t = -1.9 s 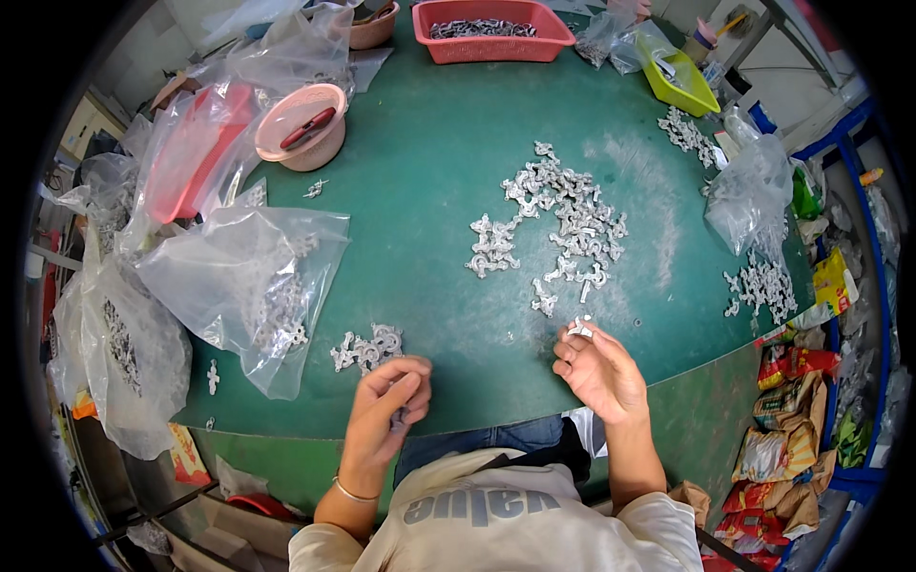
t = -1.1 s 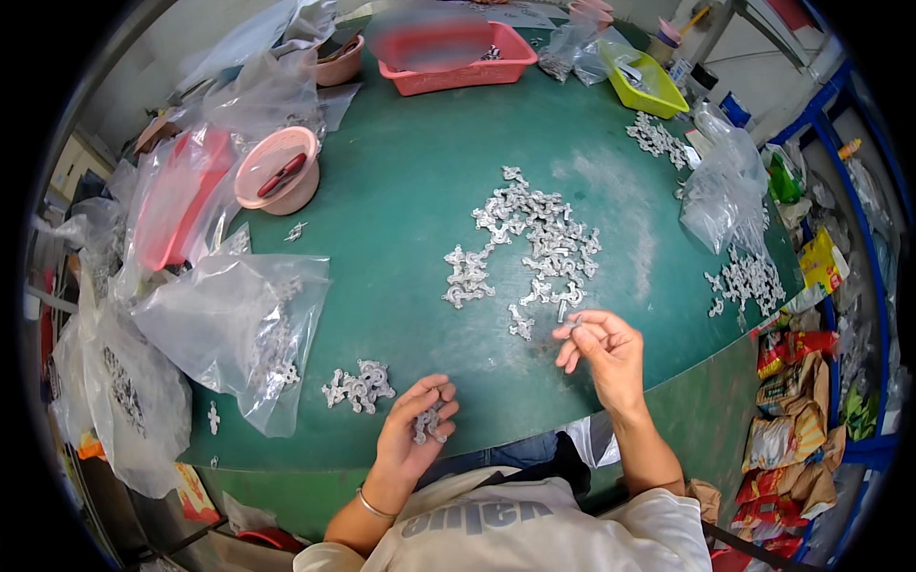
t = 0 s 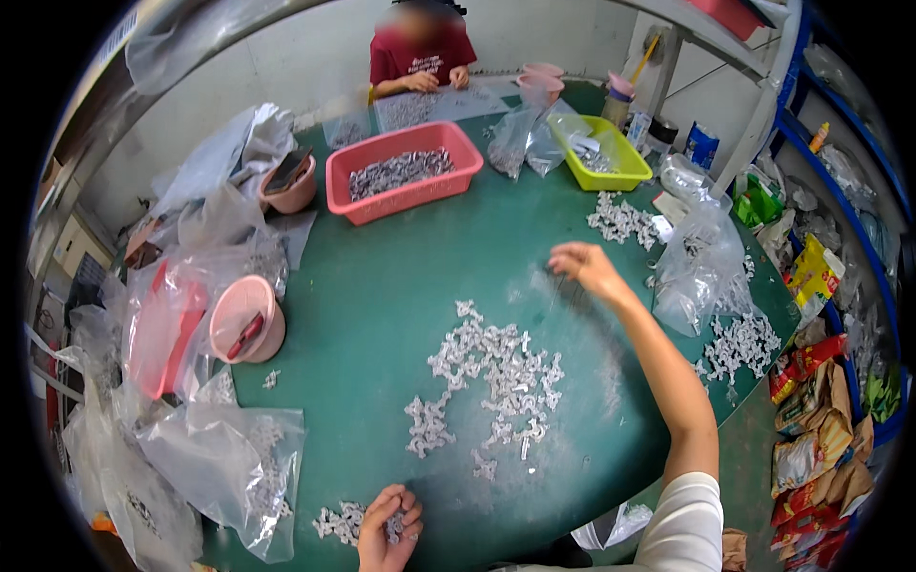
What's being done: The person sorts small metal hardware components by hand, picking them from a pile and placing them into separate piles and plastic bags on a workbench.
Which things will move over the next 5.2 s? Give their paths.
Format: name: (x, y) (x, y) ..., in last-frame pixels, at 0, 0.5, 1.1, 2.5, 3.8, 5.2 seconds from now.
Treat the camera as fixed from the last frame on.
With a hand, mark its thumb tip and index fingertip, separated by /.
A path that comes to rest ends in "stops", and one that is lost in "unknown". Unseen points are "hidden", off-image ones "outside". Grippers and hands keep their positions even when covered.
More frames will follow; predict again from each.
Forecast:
handful of small grey metal parts: (394, 526) (418, 531) (435, 556) (432, 545) (439, 552) hidden
heap of silver metal brackets: (501, 372) (483, 389) (469, 440) (468, 415) (455, 457) (455, 457)
left hand: (391, 501)/(397, 490) (407, 499)/(419, 494) (439, 533)/(441, 515) (441, 523)/(442, 508) (472, 550)/(470, 520) (360, 525)/(352, 524)
right hand: (561, 260)/(556, 246) (507, 434)/(504, 391) (494, 441)/(486, 433) (477, 393)/(471, 361) (518, 506)/(507, 508) (576, 448)/(577, 434)

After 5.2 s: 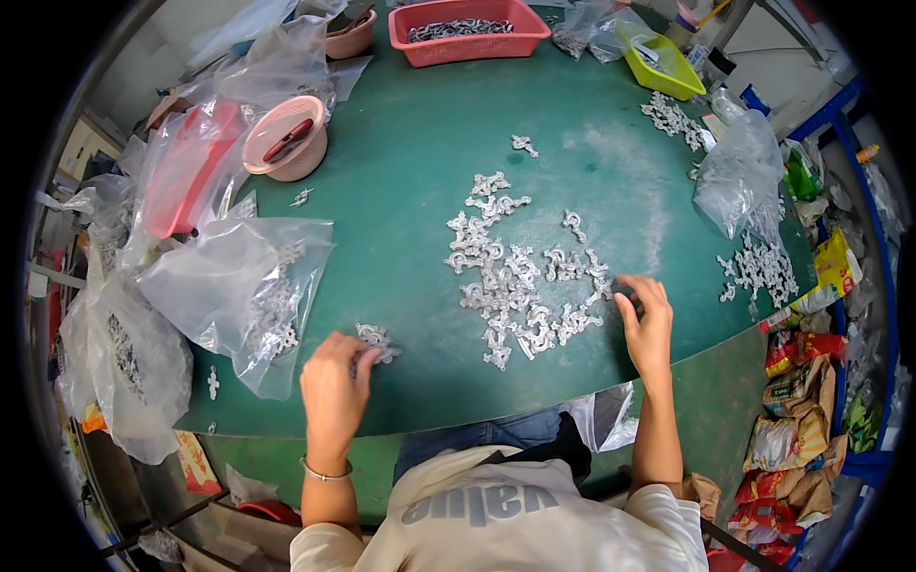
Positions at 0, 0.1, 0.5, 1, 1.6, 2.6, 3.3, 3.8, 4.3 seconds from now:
handful of small grey metal parts: hidden hidden (430, 386) (436, 380) (461, 388) (340, 368) (461, 396) (460, 411) (346, 371)
silver metal bracket: (598, 290) (601, 287) (571, 325) hidden hidden hidden hidden hidden hidden
silver metal bracket: hidden hidden hidden (517, 338) (517, 367) (347, 346) hidden hidden hidden
silver metal bracket: hidden hidden hidden hidden hidden (557, 331) (536, 348) (524, 372) (348, 342)
left hand: (376, 353)/(367, 350) (360, 349)/(348, 345) (465, 385)/(468, 361) (466, 370)/(467, 347) (497, 384)/(504, 370) (353, 355)/(349, 336) (495, 392)/(493, 356) (500, 391)/(500, 373) (367, 355)/(355, 349)
right hand: (615, 298)/(618, 283) (613, 297)/(618, 279) (586, 328)/(592, 321) (517, 351)/(523, 324) (525, 387)/(528, 346) (574, 343)/(573, 318) (566, 338)/(551, 336) (548, 365)/(536, 356) (556, 345)/(557, 326)

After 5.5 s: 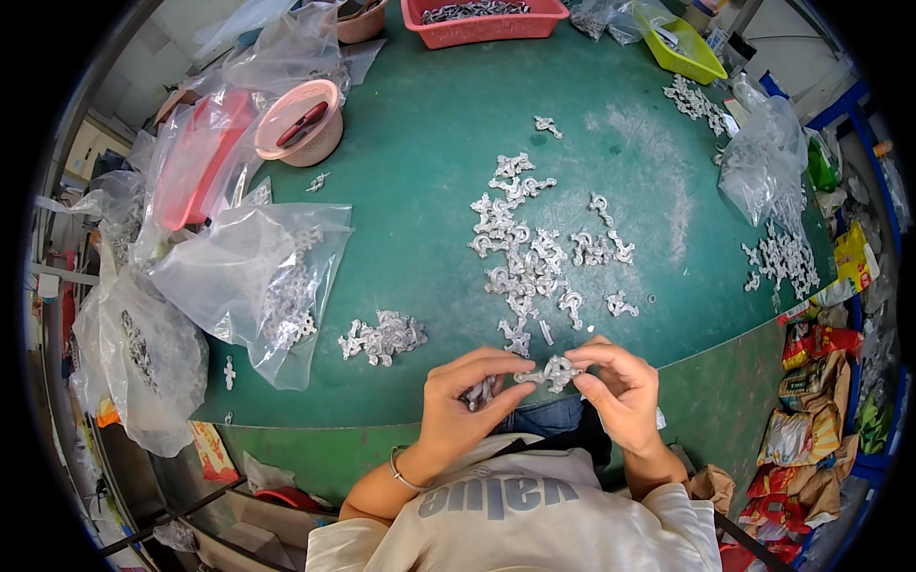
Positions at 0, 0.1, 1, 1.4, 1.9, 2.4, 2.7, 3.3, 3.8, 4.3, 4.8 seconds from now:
handful of small grey metal parts: (481, 392) (481, 394) (419, 378) (507, 400) (434, 384) (408, 389) (483, 387) (486, 386) (498, 381) (502, 376) (503, 400)
silver metal bracket: (552, 373) (554, 374) (477, 344) (579, 371) (487, 337) hidden hidden hidden hidden hidden hidden
silver metal bracket: (571, 305) (571, 305) (571, 305) (571, 305) (571, 305) (574, 328) (548, 365) (547, 373) (551, 367) (567, 357) (568, 376)
left hand: (527, 390)/(527, 367) (527, 393)/(528, 369) (464, 369)/(454, 349) (560, 402)/(554, 379) (478, 369)/(463, 356) (440, 367)/(433, 345) (527, 389)/(527, 356) (533, 385)/(531, 362) (538, 376)/(539, 350) (548, 380)/(548, 346) (545, 381)/(552, 356)
right hand: (573, 379)/(568, 357) (572, 381)/(570, 358) (596, 336)/(596, 315) (589, 377)/(588, 345) (602, 330)/(604, 303) (597, 329)/(594, 329) (582, 359)/(572, 366) (577, 374)/(574, 376) (579, 376)/(573, 377) (596, 361)/(580, 362) (582, 376)/(578, 356)

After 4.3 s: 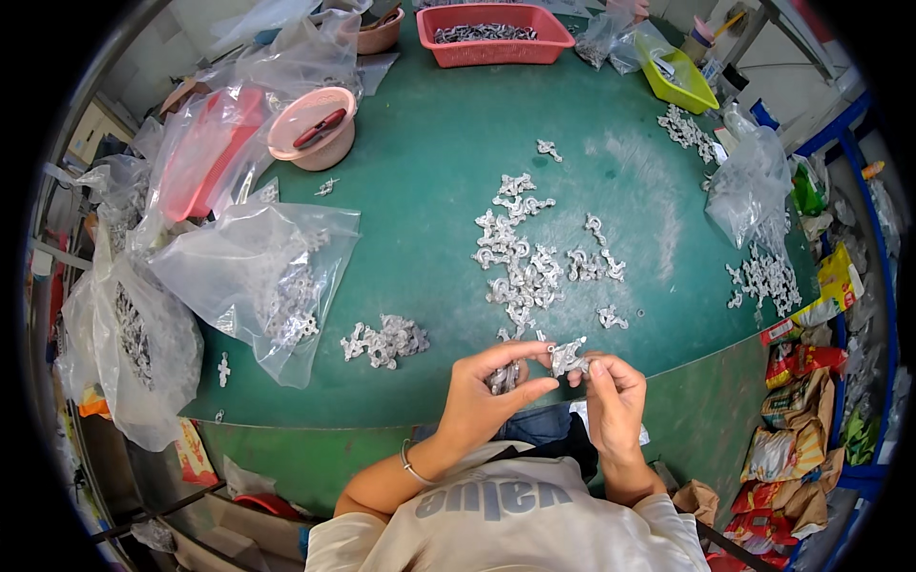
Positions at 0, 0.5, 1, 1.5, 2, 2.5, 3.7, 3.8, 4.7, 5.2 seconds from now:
handful of small grey metal parts: (504, 378) (506, 399) (507, 393) (503, 390) (507, 396) (508, 408) (494, 426) (494, 427) (498, 389) (495, 395)
silver metal bracket: (568, 357) (570, 372) (565, 383) (560, 381) (566, 390) (569, 395) (568, 426) (568, 428) (580, 366) (719, 298)
left hand: (547, 382)/(548, 350) (545, 382)/(553, 358) (551, 406)/(557, 363) (545, 397)/(557, 359) (548, 402)/(565, 365) (549, 410)/(568, 372) (542, 431)/(554, 420) (544, 433)/(552, 419) (529, 393)/(539, 359) (524, 394)/(533, 365)
right hand: (590, 367)/(576, 367) (577, 380)/(574, 361) (579, 387)/(588, 379) (580, 394)/(588, 385) (585, 399)/(573, 408) (600, 394)/(570, 412) (571, 434)/(580, 417) (572, 436)/(580, 418) (601, 373)/(601, 365) (711, 310)/(724, 305)

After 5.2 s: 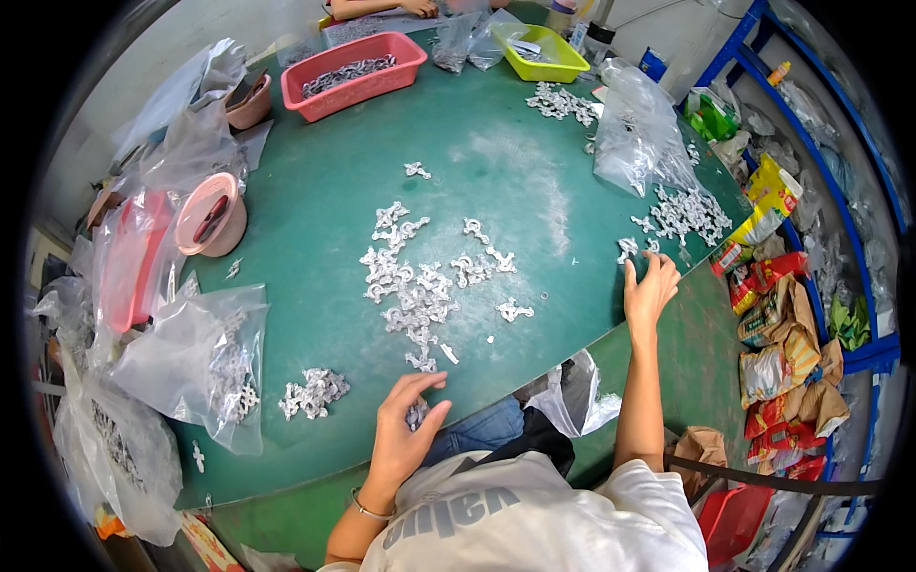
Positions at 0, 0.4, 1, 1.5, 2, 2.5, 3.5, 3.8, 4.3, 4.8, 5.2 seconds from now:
handful of small grey metal parts: (417, 415) (421, 411) (425, 403) (420, 415) (395, 415) (404, 406) (412, 402) (414, 399) stops
silver metal bracket: (512, 310) (512, 308) (472, 382) (471, 396) (448, 393) (605, 239) (669, 230) (663, 229) (620, 226) (600, 271) (671, 218)
left hand: (445, 406)/(444, 377) (449, 403)/(450, 380) (461, 393)/(461, 368) (457, 406)/(461, 387) (432, 405)/(432, 389) (439, 397)/(436, 371) (443, 393)/(443, 373) (442, 392)/(443, 374) stops
right hand: (628, 265)/(641, 255) (527, 320)/(531, 300) (494, 386)/(496, 378) (493, 411)/(499, 394) (491, 398)/(495, 373) (619, 253)/(614, 251) (662, 234)/(668, 228) (661, 229)/(666, 226) (631, 244)/(636, 232) (614, 293)/(624, 275) (667, 218)/(672, 211)

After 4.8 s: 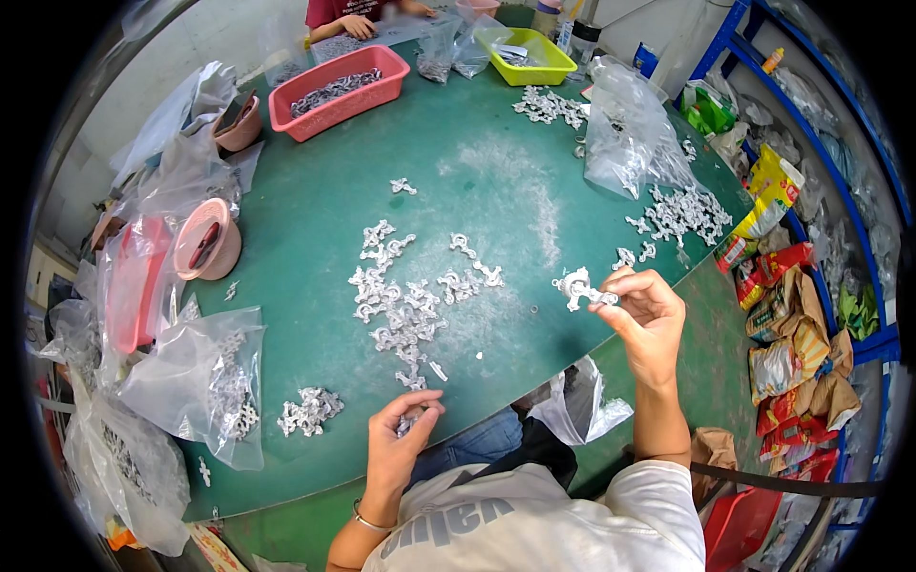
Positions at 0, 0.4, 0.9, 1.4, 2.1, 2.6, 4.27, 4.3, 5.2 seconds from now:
handful of small grey metal parts: (409, 420) (411, 421) (414, 423) (414, 421) (401, 401) (367, 342) (399, 351) (398, 351) (392, 382)
silver metal bracket: (624, 259) (624, 259) (622, 258) (621, 257) (550, 252) (525, 143) (440, 295) (434, 306) (443, 360)
silver metal bracket: (580, 289) (665, 222) hidden hidden hidden hidden hidden hidden hidden
left hand: (437, 413)/(438, 395) (436, 414)/(438, 395) (438, 413)/(442, 399) (443, 411)/(447, 392) (427, 391)/(430, 374) (395, 327)/(397, 314) (431, 336)/(419, 302) (433, 336)/(423, 303) (429, 359)/(438, 359)
right hand: (599, 309)/(609, 290) (662, 221)/(668, 214) (626, 266)/(634, 251) (623, 260)/(633, 248) (554, 251)/(554, 234) (528, 144)/(527, 140) (455, 322)/(453, 273) (456, 329)/(453, 279) (487, 363)/(482, 348)

